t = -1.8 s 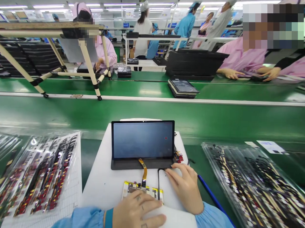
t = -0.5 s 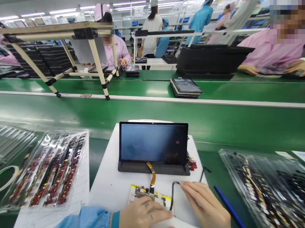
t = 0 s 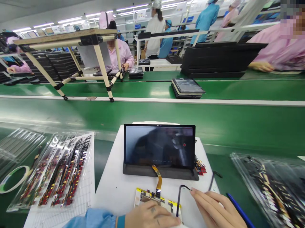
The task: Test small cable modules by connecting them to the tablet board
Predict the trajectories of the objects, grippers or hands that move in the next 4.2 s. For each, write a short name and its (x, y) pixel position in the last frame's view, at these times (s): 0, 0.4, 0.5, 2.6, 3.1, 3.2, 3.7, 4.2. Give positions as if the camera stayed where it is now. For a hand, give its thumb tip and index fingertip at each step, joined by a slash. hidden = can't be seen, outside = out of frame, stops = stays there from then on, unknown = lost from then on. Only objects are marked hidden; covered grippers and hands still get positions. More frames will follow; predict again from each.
left hand: outside/(179, 222) outside/(181, 225) outside/(181, 226) outside outside outside outside (126, 164)/(119, 145)

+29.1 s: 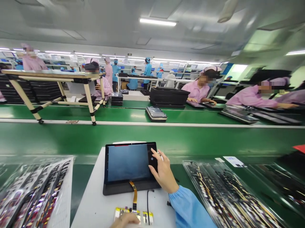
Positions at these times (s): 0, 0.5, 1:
right hand: (151, 163)/(152, 151) (152, 183)/(151, 169) (151, 182)/(149, 168)

